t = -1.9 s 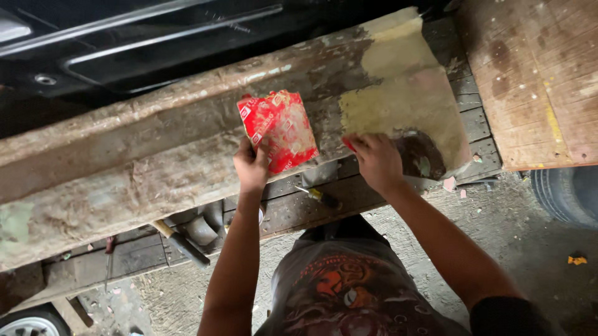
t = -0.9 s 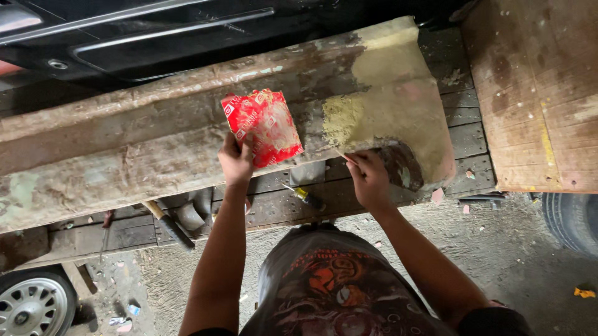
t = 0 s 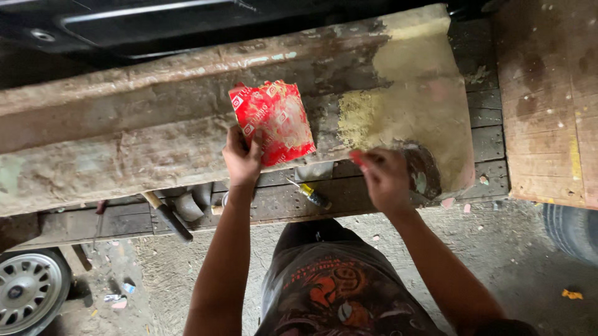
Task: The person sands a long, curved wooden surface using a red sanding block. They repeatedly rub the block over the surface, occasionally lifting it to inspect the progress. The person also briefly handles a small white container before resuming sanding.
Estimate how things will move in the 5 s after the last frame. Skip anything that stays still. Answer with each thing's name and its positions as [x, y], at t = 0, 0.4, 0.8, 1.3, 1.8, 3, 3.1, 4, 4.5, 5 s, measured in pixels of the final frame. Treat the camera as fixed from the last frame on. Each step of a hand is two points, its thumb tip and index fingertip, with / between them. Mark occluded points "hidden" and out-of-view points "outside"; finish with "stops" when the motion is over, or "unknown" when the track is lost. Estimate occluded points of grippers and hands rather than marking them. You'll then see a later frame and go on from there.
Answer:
large red mixing board: [274, 123] [274, 126] [275, 127] [276, 128] [278, 131] [276, 134] [277, 134] [281, 136] stops
small red putty spreader: [358, 159] [365, 134] [376, 138] [375, 141] [374, 140] [364, 115] [353, 118] [377, 84] [377, 89] [354, 114]
left hand: [259, 130]/[252, 131] [258, 134]/[250, 125] [260, 135]/[252, 126] [260, 137]/[253, 129] [263, 137]/[256, 134] [261, 140]/[253, 135] [261, 140]/[254, 136] [265, 140]/[257, 135] [267, 142]/[258, 134] [263, 146]/[258, 136]
right hand: [362, 165]/[356, 155] [369, 135]/[369, 129] [378, 137]/[381, 135] [378, 140]/[379, 140] [378, 139]/[377, 138] [369, 111]/[369, 112] [355, 117]/[353, 117] [383, 79]/[382, 82] [383, 87]/[383, 87] [359, 124]/[359, 114]

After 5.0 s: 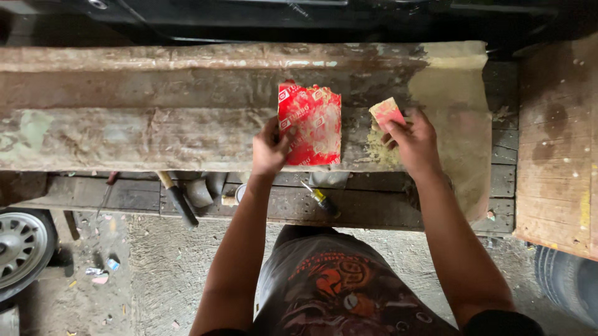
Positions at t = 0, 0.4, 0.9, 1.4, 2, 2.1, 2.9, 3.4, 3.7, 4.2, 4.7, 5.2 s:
large red mixing board: [310, 125] [303, 128] [294, 135] [295, 140] [296, 139] [296, 139] [294, 138] [294, 139] [295, 139] [295, 139] [298, 139] [305, 129]
small red putty spreader: [387, 114] [363, 137] [388, 132] [358, 148] [361, 164] [375, 156] [371, 138] [373, 137] [368, 146] [363, 169] [372, 149] [366, 145]
left hand: [294, 129]/[290, 120] [283, 128]/[282, 120] [275, 132]/[275, 127] [277, 136]/[276, 131] [279, 135]/[277, 130] [279, 135]/[276, 130] [277, 136]/[274, 130] [278, 137]/[274, 130] [278, 137]/[275, 131] [279, 137]/[276, 132] [280, 136]/[277, 130] [286, 125]/[284, 119]
right hand: [390, 124]/[392, 115] [367, 147]/[365, 140] [391, 141]/[391, 132] [364, 159]/[360, 146] [366, 169]/[359, 162] [373, 159]/[372, 156] [370, 138]/[373, 139] [369, 140]/[378, 137] [365, 149]/[376, 154] [361, 170]/[365, 171] [375, 146]/[374, 140] [369, 141]/[370, 137]

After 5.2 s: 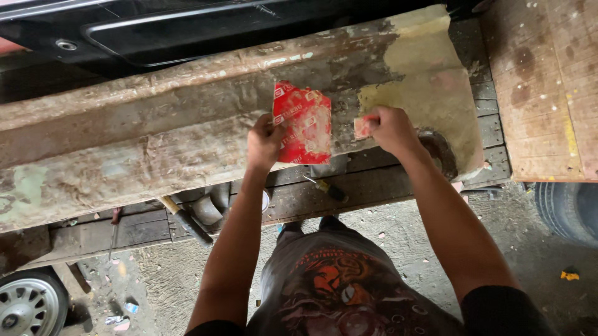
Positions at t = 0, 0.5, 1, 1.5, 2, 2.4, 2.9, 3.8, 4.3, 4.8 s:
small red putty spreader: [365, 127] [362, 127] [370, 115] [355, 113] [357, 131] [371, 113] [362, 110] [374, 131] [362, 125] [368, 141]
right hand: [368, 122]/[367, 119] [366, 120]/[367, 121] [374, 118]/[373, 114] [366, 120]/[353, 110] [374, 135]/[357, 128] [374, 110]/[373, 109] [362, 104]/[376, 90] [374, 130]/[382, 120] [364, 121]/[372, 114] [370, 138]/[381, 131]

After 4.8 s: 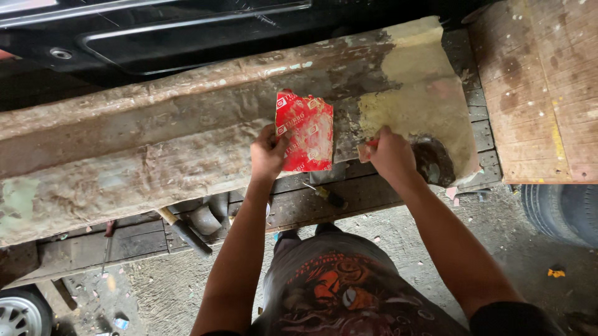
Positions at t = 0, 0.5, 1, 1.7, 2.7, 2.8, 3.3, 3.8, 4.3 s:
small red putty spreader: [367, 150] [376, 119] [350, 132] [357, 119] [385, 109] [380, 106] [359, 147] [393, 131] [364, 128]
right hand: [368, 147]/[379, 140] [381, 122]/[384, 110] [365, 139]/[348, 130] [369, 127]/[356, 118] [391, 107]/[393, 102] [383, 108]/[383, 102] [368, 157]/[361, 146] [399, 130]/[398, 127] [366, 127]/[367, 123]

